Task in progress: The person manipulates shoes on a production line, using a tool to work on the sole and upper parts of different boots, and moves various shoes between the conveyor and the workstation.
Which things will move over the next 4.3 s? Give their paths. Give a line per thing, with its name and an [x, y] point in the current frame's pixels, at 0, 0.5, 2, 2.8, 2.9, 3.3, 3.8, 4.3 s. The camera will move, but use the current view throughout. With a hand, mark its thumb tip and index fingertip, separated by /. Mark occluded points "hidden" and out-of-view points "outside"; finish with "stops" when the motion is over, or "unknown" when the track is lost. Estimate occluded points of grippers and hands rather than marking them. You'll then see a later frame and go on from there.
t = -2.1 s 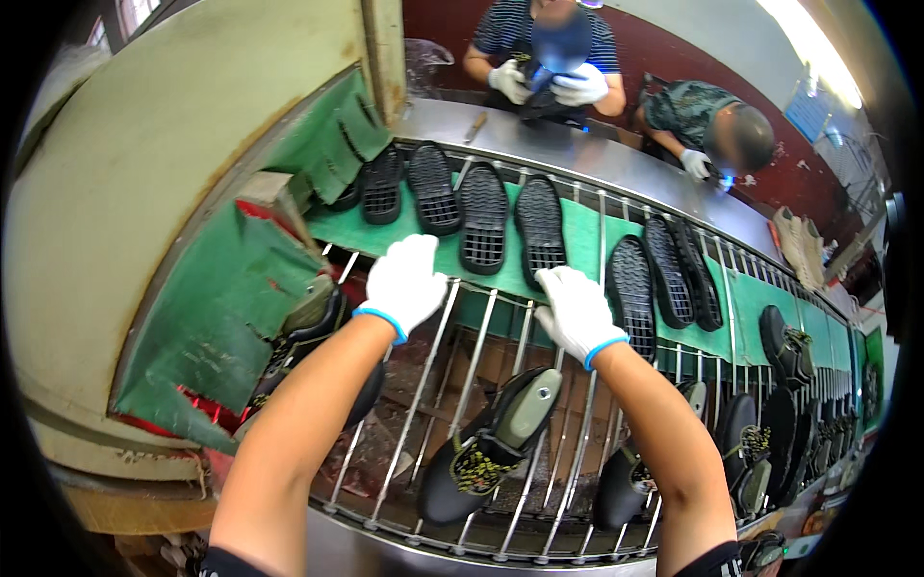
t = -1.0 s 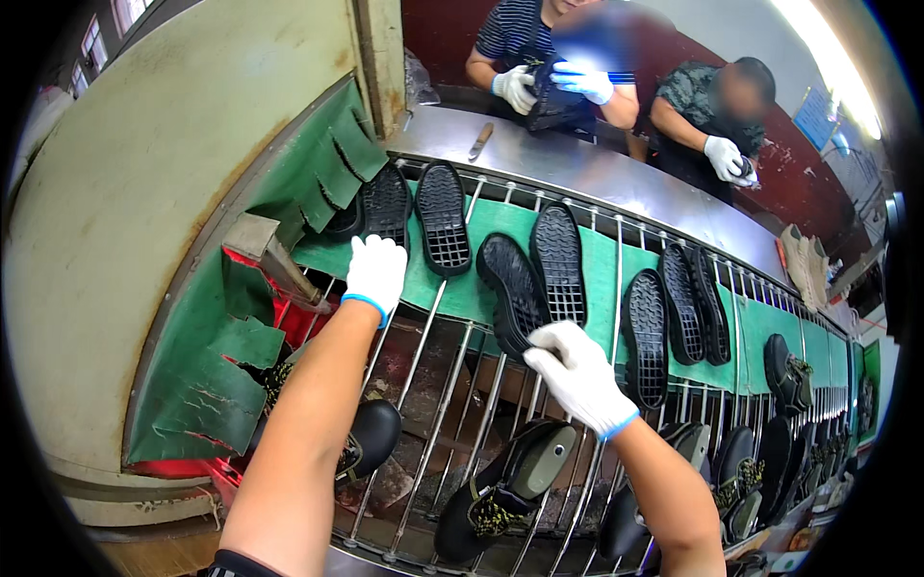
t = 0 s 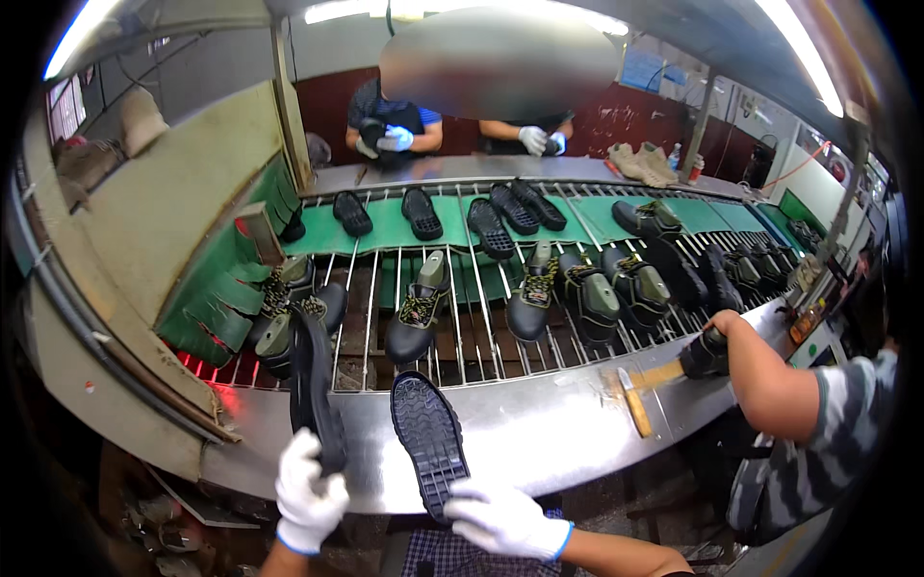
black rubber sole: [430, 443] [424, 437] [399, 430] [399, 430] [399, 430] [399, 430] [399, 430] [386, 428]
black rubber sole: [313, 389] [321, 452] [283, 444] stops
black boot with yellow laces: [417, 310] [417, 310] [433, 315] [471, 317] [489, 324] [536, 429] [534, 544] [521, 541]
left hand: [334, 477]/[319, 465] [366, 511]/[347, 490] [382, 477]/[364, 456] [372, 474]/[358, 454] [368, 475]/[349, 450] [444, 487]/[435, 434] [507, 494]/[499, 451] [376, 365]/[360, 372]
right hand: [458, 526]/[449, 506] [422, 505]/[430, 477] [422, 324]/[467, 284] [480, 299]/[466, 300] [505, 310]/[495, 305] [646, 420]/[583, 385] [557, 525]/[526, 526] [544, 544]/[523, 540]

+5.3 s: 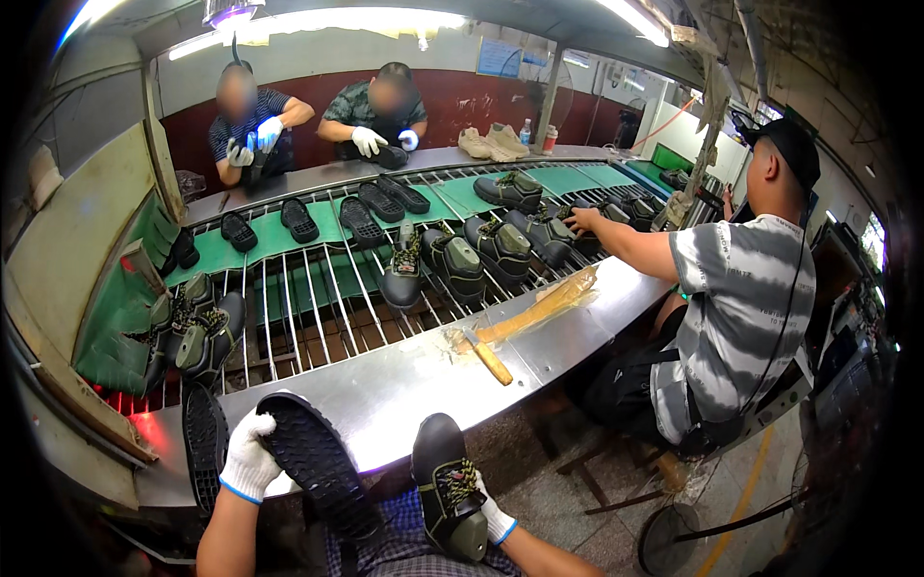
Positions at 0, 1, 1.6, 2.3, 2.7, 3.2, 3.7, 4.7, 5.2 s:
black rubber sole: [321, 469] [394, 486] [388, 487] [396, 501] [391, 500] [386, 500] [384, 493] [370, 459] [396, 473]
black boot with yellow laces: [449, 488] [462, 529] [457, 528] [447, 530] [411, 520] [431, 529] [432, 530] [366, 509] [397, 530]
left hand: [273, 423]/[293, 398] [407, 445]/[439, 434] [405, 452]/[441, 441] [412, 464]/[457, 451] [398, 499]/[385, 435] [402, 521]/[379, 498] [403, 509]/[402, 463] [354, 495]/[321, 425] [382, 494]/[371, 455]
right hand: [469, 472]/[441, 478] [484, 506]/[452, 517] [476, 508]/[449, 520] [479, 512]/[444, 525] [457, 508]/[445, 509] [425, 491]/[415, 445] [416, 484]/[411, 453] [387, 480]/[385, 464] [424, 480]/[411, 453]

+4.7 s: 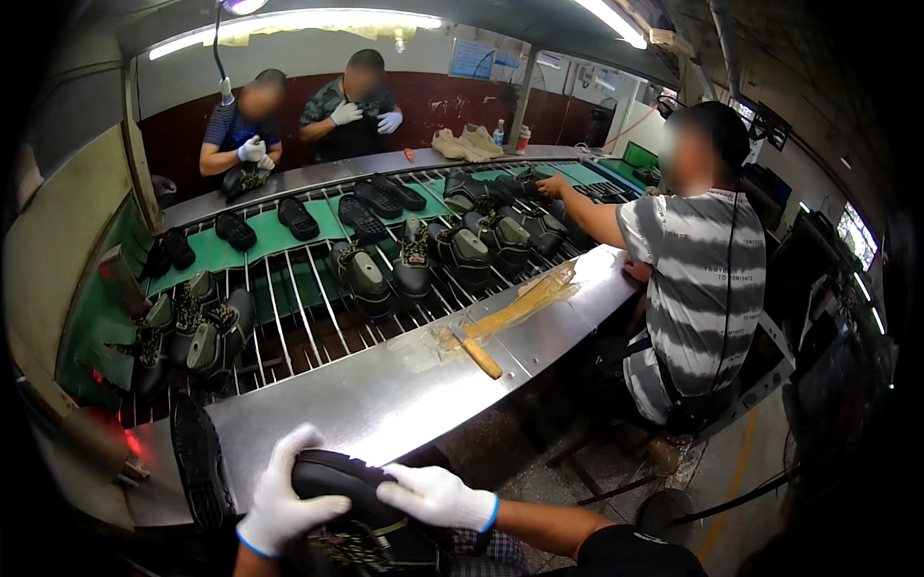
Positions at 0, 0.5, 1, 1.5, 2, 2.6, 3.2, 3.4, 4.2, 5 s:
black rubber sole: [361, 470] [387, 482] [399, 485] [411, 496] [403, 492] [372, 481] [335, 464] [279, 441] [363, 448] [404, 423]
black boot with yellow laces: [361, 519] [393, 537] [385, 533] [390, 542] [379, 535] [384, 536] [349, 516] [279, 471] [327, 488] [376, 438]
left hand: [349, 507]/[309, 439] [374, 503]/[361, 464] [375, 500]/[365, 455] [379, 465]/[373, 461] [349, 455]/[360, 448] [330, 444]/[348, 437] [278, 510]/[323, 501] [233, 491]/[217, 432] [348, 549]/[291, 467] [390, 496]/[316, 451]
right hand: [380, 490]/[375, 473] [415, 487]/[400, 461] [410, 495]/[408, 465] [418, 505]/[415, 476] [400, 529]/[418, 473] [366, 518]/[355, 465] [388, 546]/[359, 444] [388, 512]/[373, 442] [422, 458]/[354, 402] [413, 416]/[373, 391]

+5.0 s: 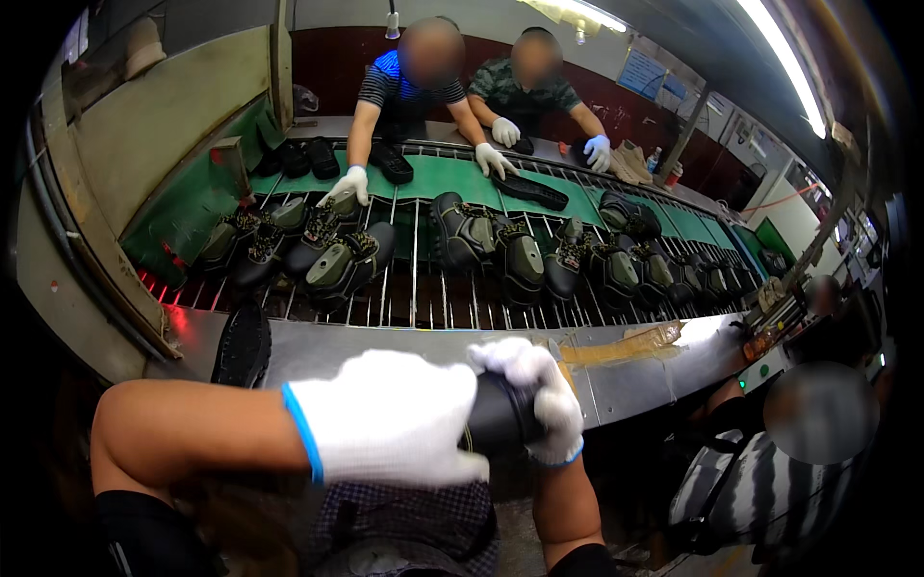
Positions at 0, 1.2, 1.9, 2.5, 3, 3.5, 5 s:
black rubber sole: [525, 411] [436, 344] [406, 346] [395, 357] [380, 395] stops
black boot with yellow laces: [494, 415] [387, 353] [362, 345] [345, 361] [362, 430] [363, 422] [361, 421]
left hand: [483, 472]/[426, 407] [386, 348]/[366, 301] [355, 336]/[338, 286] [331, 392]/[309, 295] [377, 495]/[377, 450] [385, 489]/[398, 455] [358, 491]/[374, 464]
right hand: [535, 408]/[508, 372] [455, 296]/[430, 286] [396, 331]/[407, 331] [404, 384]/[418, 325] [429, 438]/[422, 417] [432, 434]/[432, 418] [360, 411]/[369, 391]

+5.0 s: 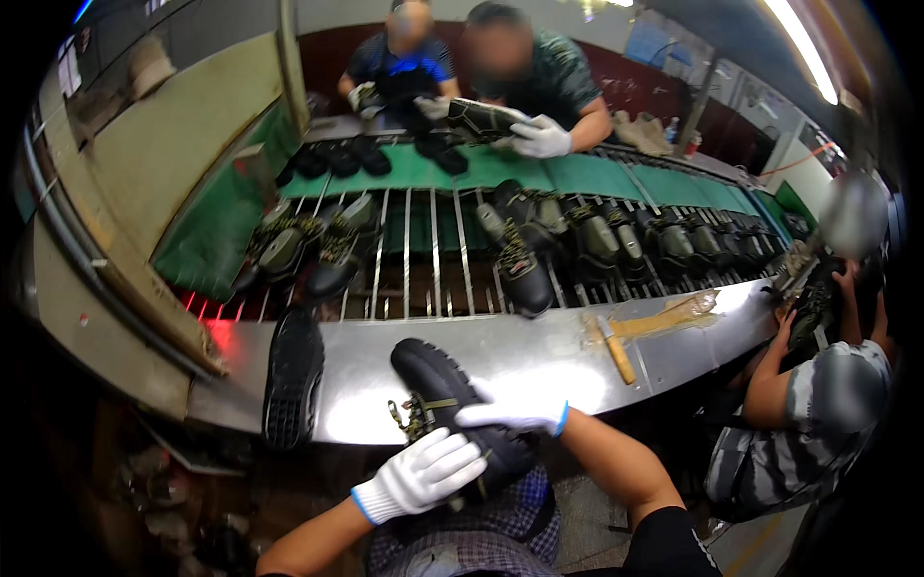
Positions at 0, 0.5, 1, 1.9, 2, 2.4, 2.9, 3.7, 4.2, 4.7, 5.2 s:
black rubber sole: [465, 387] [632, 295] [667, 287] [667, 287] [667, 287] [667, 287] [667, 287] [667, 287] [667, 287] [667, 287] hidden
black rubber sole: [293, 378] [293, 378] [293, 378] [293, 378] [293, 378] [293, 378] [276, 376] [322, 398] [451, 472] [443, 472] [437, 475]
black boot with yellow laces: [455, 418] [594, 316] [653, 291] [653, 291] [653, 291] [653, 291] [653, 291] [653, 291] [653, 291] [653, 291] hidden
black boot with yellow laces: [515, 264] [515, 264] [515, 264] [521, 365] [525, 417] [482, 474] [482, 469] [489, 478] [509, 487] [489, 513] [478, 514]
left hand: [462, 488]/[479, 459] [373, 436]/[348, 397] [374, 419]/[359, 397] [421, 421]/[394, 377] [457, 438]/[443, 379] [471, 470]/[474, 436] [275, 334]/[259, 331] [336, 336]/[348, 330] [447, 467]/[468, 417] [458, 433]/[488, 441] [466, 437]/[501, 433]
right hand: [455, 409]/[452, 387] [623, 301]/[603, 295] [577, 295]/[605, 264] [542, 357]/[583, 278] [518, 402]/[552, 314] [515, 461]/[490, 448] [515, 458]/[481, 460] [520, 468]/[491, 471] [537, 474]/[495, 478] [518, 500]/[481, 508] [514, 506]/[474, 521]

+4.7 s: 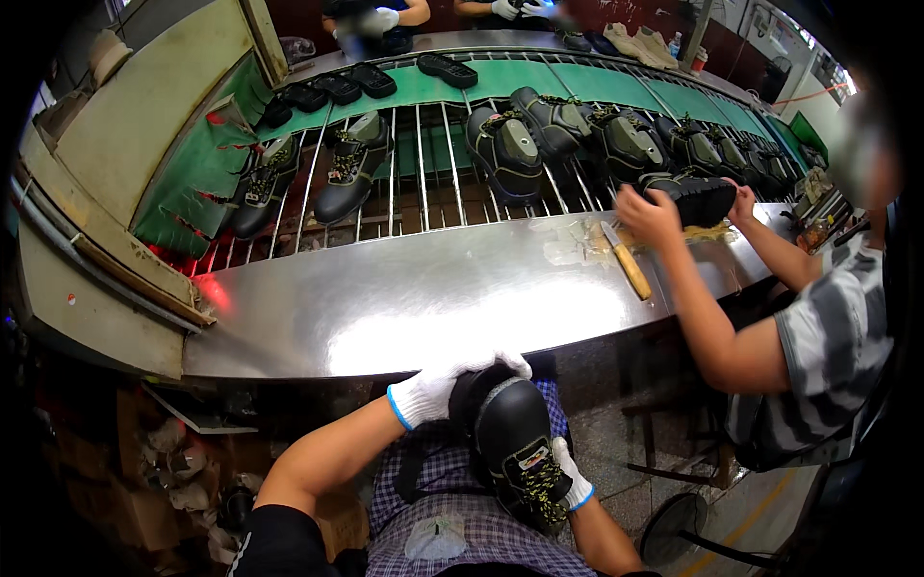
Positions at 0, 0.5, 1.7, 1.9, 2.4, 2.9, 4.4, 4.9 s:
black rubber sole: [471, 404] [464, 407] hidden hidden [462, 408] [481, 393] [451, 394] [442, 388]
black boot with yellow laces: [523, 450] [512, 451] [549, 434] [503, 427] [484, 441] [457, 464] [429, 461] [402, 435]
left hand: [486, 355]/[520, 365] [495, 358]/[534, 355] [556, 421]/[552, 331] [506, 394]/[515, 305] [443, 462]/[426, 404] [455, 421]/[452, 410] [407, 469]/[386, 428] [394, 340]/[415, 336]
right hand: [552, 434]/[513, 445] [549, 441]/[506, 460] [587, 426]/[533, 422] [543, 421]/[518, 414] [484, 375]/[481, 336] [492, 436]/[486, 365] [482, 375]/[465, 350] [424, 440]/[470, 375]

